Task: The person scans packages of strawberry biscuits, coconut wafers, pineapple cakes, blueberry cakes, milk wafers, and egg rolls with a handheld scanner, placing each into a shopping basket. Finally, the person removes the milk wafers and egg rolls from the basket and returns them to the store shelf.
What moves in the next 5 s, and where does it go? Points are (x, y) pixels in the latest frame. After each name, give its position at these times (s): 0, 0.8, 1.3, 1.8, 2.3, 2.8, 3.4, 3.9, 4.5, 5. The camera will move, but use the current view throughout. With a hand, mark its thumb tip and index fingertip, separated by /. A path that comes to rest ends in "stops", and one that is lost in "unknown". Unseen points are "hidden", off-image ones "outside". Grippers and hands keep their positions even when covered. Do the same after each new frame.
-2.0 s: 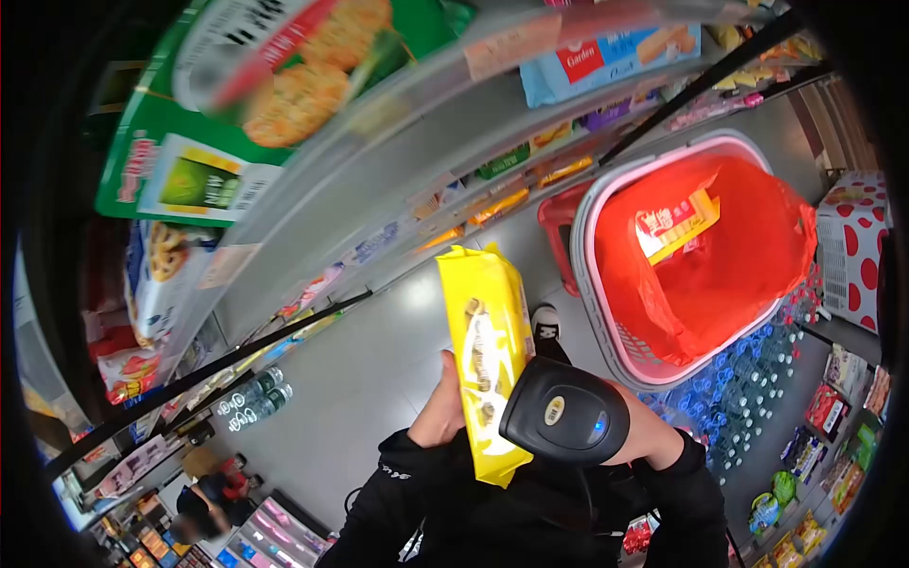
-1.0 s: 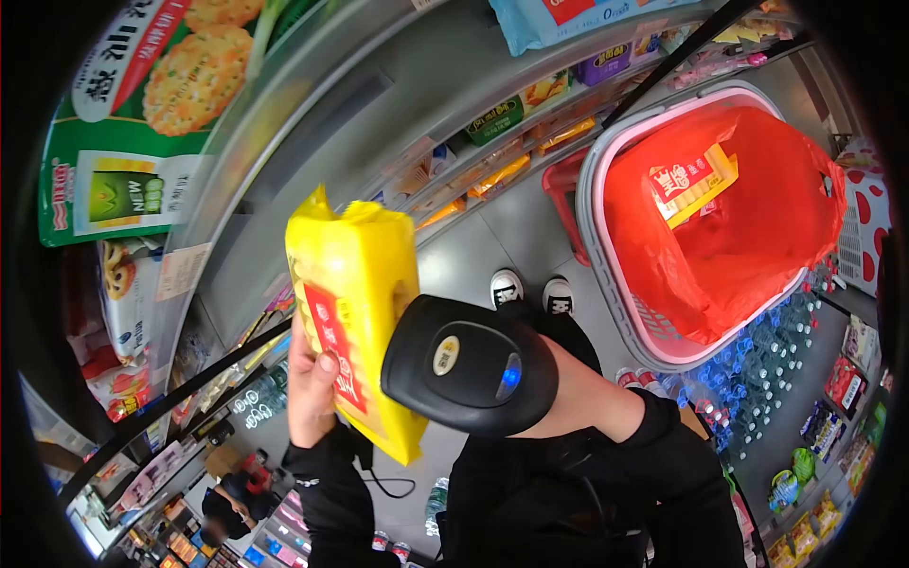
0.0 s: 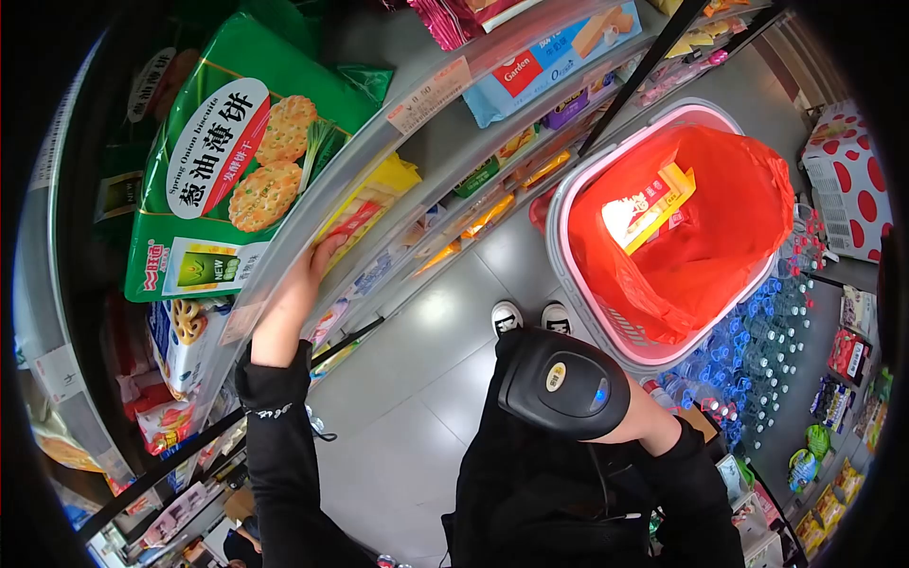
black handheld barcode scanner: (565, 385) (558, 395) (552, 404) (562, 405) (569, 387) (561, 383) (613, 422) (648, 443) (788, 365) (800, 340)
yellow biscuit pack with red label: (362, 210) (353, 164) (360, 169) hidden hidden hidden hidden hidden hidden (388, 143)
yellow biscuit pack with red label: (648, 207) (648, 207) (648, 207) (648, 207) (648, 207) (648, 207) (648, 207) (648, 207) (669, 189) (655, 205)
left hand: (339, 245)/(315, 202) (306, 230)/(292, 202) (304, 229)/(316, 186) unknown
right hand: (565, 442)/(554, 348) (562, 441)/(552, 379) (556, 450)/(542, 380) (566, 450)/(552, 384) (570, 431)/(559, 368) (562, 427)/(553, 363) (605, 466)/(605, 400) (643, 490)/(650, 422) (783, 402)/(785, 362) (802, 372)/(797, 341)

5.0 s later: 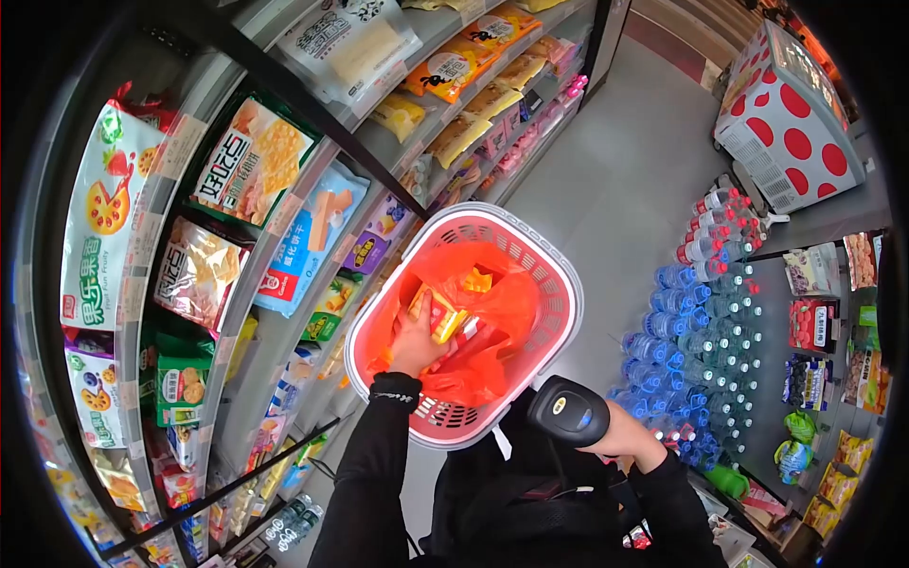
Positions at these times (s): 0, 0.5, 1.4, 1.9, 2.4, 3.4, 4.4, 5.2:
black handheld barcode scanner: (568, 412) (545, 409) (535, 414) (511, 432) (480, 438) (276, 472) (295, 460) (311, 462)
yellow biscuit pack with red label: (436, 317) (426, 346) (355, 356) (398, 411) (388, 433) (264, 445) (239, 361) (242, 347)
left hand: (451, 344)/(426, 291) (430, 347)/(413, 303) (320, 386)/(349, 349) (355, 415)/(397, 401) (349, 439)/(384, 423) (268, 467)/(243, 424) (236, 385)/(226, 372) (238, 367)/(226, 357)
right hand: (573, 445)/(566, 412) (551, 446)/(539, 407) (542, 453)/(531, 414) (531, 466)/(514, 426) (501, 471)/(478, 431) (292, 500)/(272, 464) (305, 484)/(297, 456) (317, 486)/(309, 448)

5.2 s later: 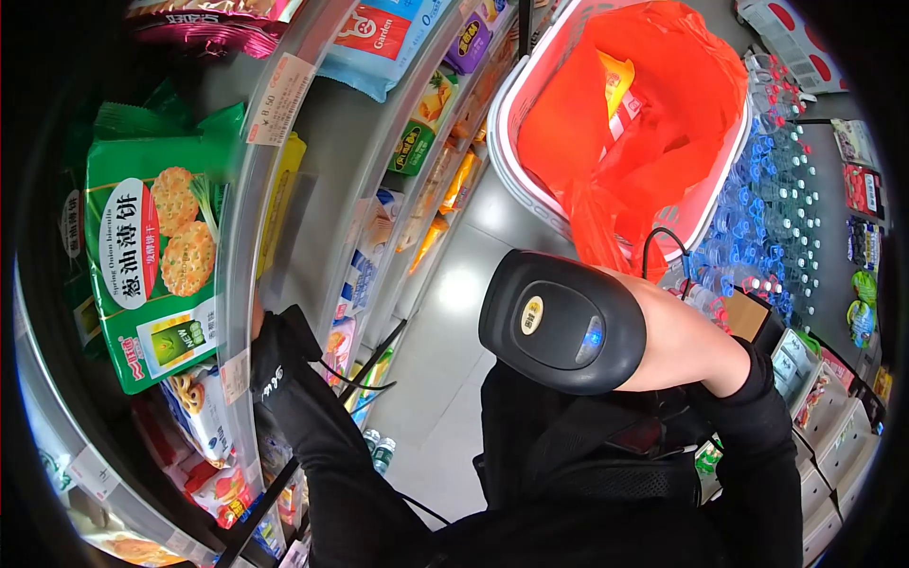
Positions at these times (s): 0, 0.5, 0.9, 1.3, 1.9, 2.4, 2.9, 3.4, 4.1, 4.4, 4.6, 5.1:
black handheld barcode scanner: (561, 322) (705, 313) (804, 196) (812, 136) (804, 131) (817, 132) (849, 137) (860, 181) (772, 47) (808, 89) hidden (875, 225)
yellow biscuit pack with red label: (281, 199) (287, 176) (293, 154) (302, 127) (302, 127) (302, 127) hidden hidden hidden hidden hidden hidden
yellow biscuit pack with red label: (614, 82) (614, 82) (614, 82) (614, 82) (613, 97) (659, 101) (692, 143) (655, 204) (706, 174) (702, 121) (732, 135) (776, 137)
red plastic bag: (633, 125) (633, 125) (633, 125) (633, 125) (633, 125) (640, 96) (643, 103) (632, 127) (637, 109) stops
left hand: (277, 235)/(252, 224) (288, 234)/(264, 227) (659, 216)/(665, 190) (622, 127)/(609, 120) (588, 112)/(583, 106) (668, 105)/(632, 75) (712, 155)/(644, 87) (685, 188)/(624, 152) (721, 227)/(666, 123) (698, 146)/(674, 120) (706, 124)/(698, 109) (775, 123)/(754, 114)
right hand: (583, 381)/(551, 286) (717, 390)/(692, 267) (819, 273)/(796, 181) (826, 180)/(804, 125) (815, 163)/(795, 127) (823, 168)/(810, 133) (859, 184)/(841, 125) (865, 236)/(850, 167) (784, 90)/(765, 65) (828, 142)/(798, 86) unknown

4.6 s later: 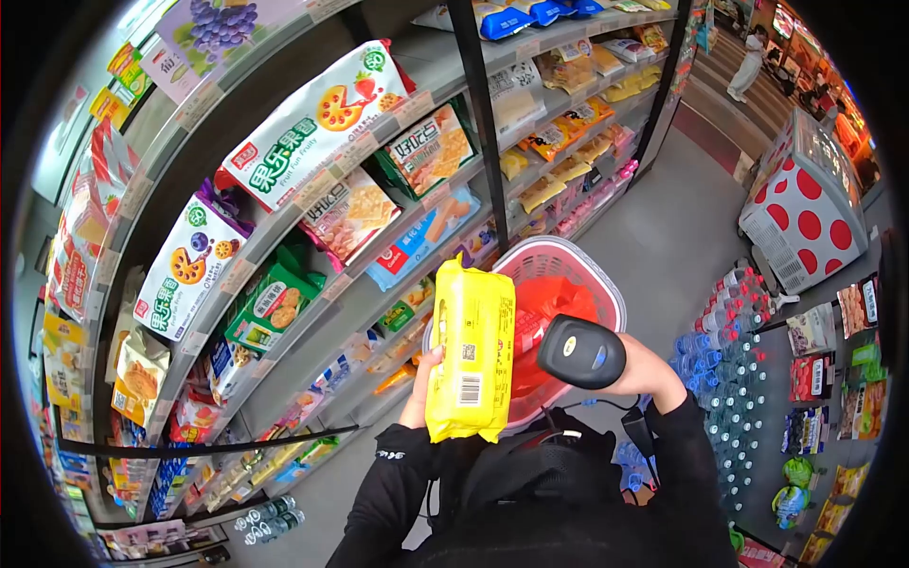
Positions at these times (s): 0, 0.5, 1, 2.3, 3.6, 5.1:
black handheld barcode scanner: (581, 354) (568, 396) (561, 400) (383, 425) (417, 421) (563, 408)
yellow biscuit pack with red label: (470, 352) (496, 352) (492, 357) (344, 369) (339, 327) (325, 327)
left hand: (439, 346)/(470, 340) (480, 347)/(504, 343) (466, 359)/(493, 354) (329, 400)/(322, 361) (329, 344)/(319, 318) (505, 376)/(509, 368)
right hand: (587, 388)/(577, 348) (590, 422)/(574, 394) (580, 430)/(556, 391) (387, 454)/(381, 403) (419, 452)/(416, 404) (558, 440)/(562, 402)

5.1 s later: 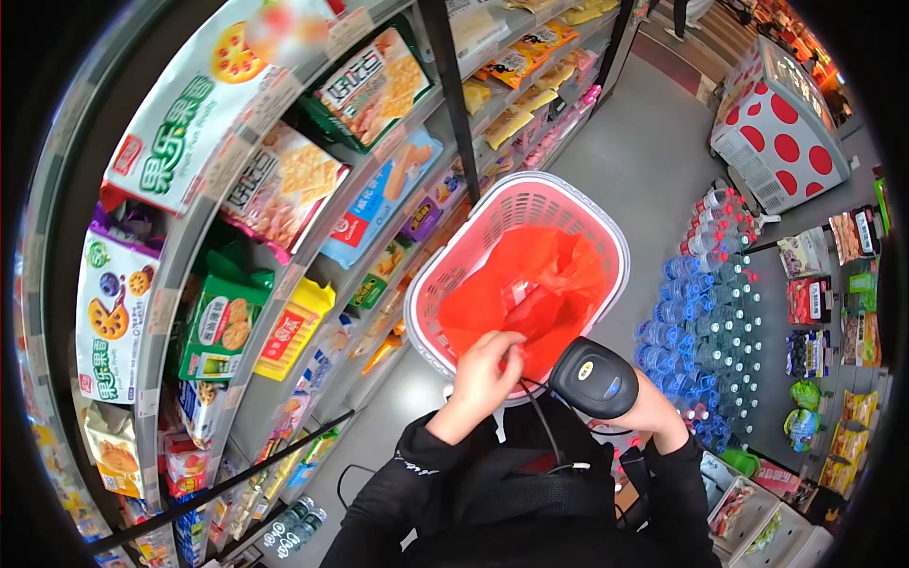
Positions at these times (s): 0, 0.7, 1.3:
black handheld barcode scanner: (592, 379) (651, 332) (648, 319)
left hand: (516, 351)/(518, 339) (536, 288)/(535, 273) (536, 309)/(538, 287)
right hand: (594, 418)/(590, 372) (655, 357)/(645, 323) (654, 343)/(640, 311)

